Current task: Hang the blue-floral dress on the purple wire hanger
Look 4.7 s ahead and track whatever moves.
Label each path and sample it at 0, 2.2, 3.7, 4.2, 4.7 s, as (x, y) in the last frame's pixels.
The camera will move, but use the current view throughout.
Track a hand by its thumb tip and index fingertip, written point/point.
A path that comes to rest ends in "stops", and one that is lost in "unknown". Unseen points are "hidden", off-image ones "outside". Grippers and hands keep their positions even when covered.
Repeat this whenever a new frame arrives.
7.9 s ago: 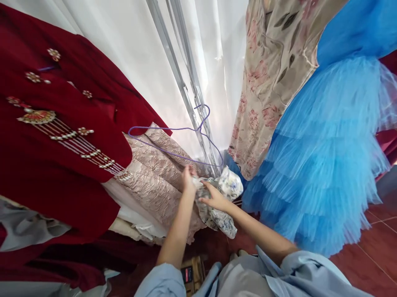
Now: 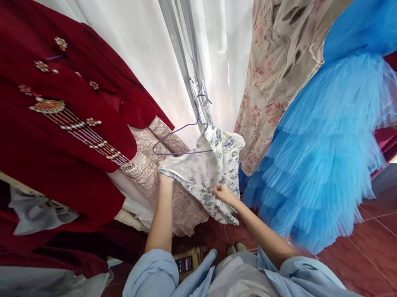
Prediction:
blue-floral white dress: (212, 172) (240, 197) (263, 206) (244, 204) (214, 182)
left hand: (162, 155)/(173, 156) (198, 189)/(202, 191) (254, 205)/(255, 203) (189, 191)/(187, 189) (170, 139)/(169, 142)
right hand: (211, 191)/(213, 194) (266, 183)/(251, 178) unknown

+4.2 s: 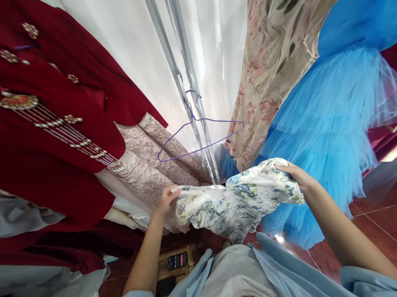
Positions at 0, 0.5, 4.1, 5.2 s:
blue-floral white dress: (234, 205) (205, 182) (204, 171) (204, 165)
left hand: (180, 191)/(179, 189) (160, 138)/(160, 140) unknown
right hand: (271, 167)/(265, 166) (244, 158)/(240, 159) (229, 173)/(236, 165) (220, 197)/(220, 197)

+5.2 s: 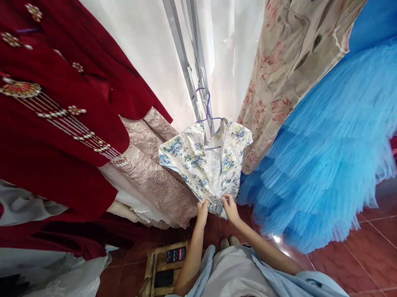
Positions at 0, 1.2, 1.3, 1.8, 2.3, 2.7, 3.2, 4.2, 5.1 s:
blue-floral white dress: (208, 163) (208, 167) (209, 167) (212, 171) (219, 173) (215, 169) (210, 164) (216, 171) (239, 208)
left hand: (209, 200)/(208, 197) (212, 217)/(208, 210) (217, 219)/(216, 214) (227, 218)/(227, 222) (212, 187)/(213, 184) (207, 134)/(209, 135) (200, 125)/(205, 128) (174, 160)/(180, 161) (219, 212)/(219, 208)
right hand: (223, 198)/(223, 197) (215, 209)/(218, 217) (214, 211)/(217, 220) (212, 161)/(211, 168) (210, 124)/(208, 132) (208, 130)/(206, 136) (207, 139)/(208, 146) (209, 191)/(209, 176) (258, 174)/(250, 173)

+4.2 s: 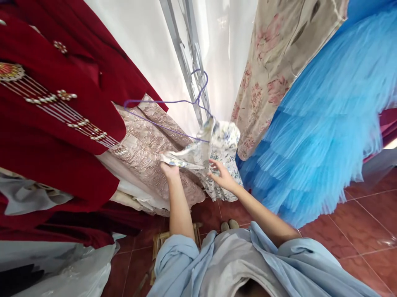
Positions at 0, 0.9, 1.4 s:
blue-floral white dress: (214, 157) (237, 189) (231, 183)
left hand: (172, 148)/(179, 148) (218, 194)/(218, 191) (182, 169)/(184, 167)
right hand: (208, 175)/(208, 162) (255, 155)/(247, 155) (281, 153)/(275, 151)

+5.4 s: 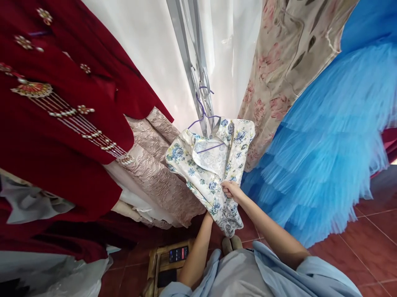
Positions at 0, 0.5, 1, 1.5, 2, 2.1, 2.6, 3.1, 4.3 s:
blue-floral white dress: (214, 172) (213, 173) (210, 175) (217, 162) (216, 156) (212, 156) (223, 159) (238, 167) (221, 167)
right hand: (221, 184)/(226, 188) (211, 153)/(213, 157) (203, 132)/(206, 136) (206, 132)/(211, 138) (212, 171)/(217, 176) (213, 178)/(216, 182) (198, 179)/(196, 163) (219, 197)/(230, 199) (255, 140)/(257, 144)

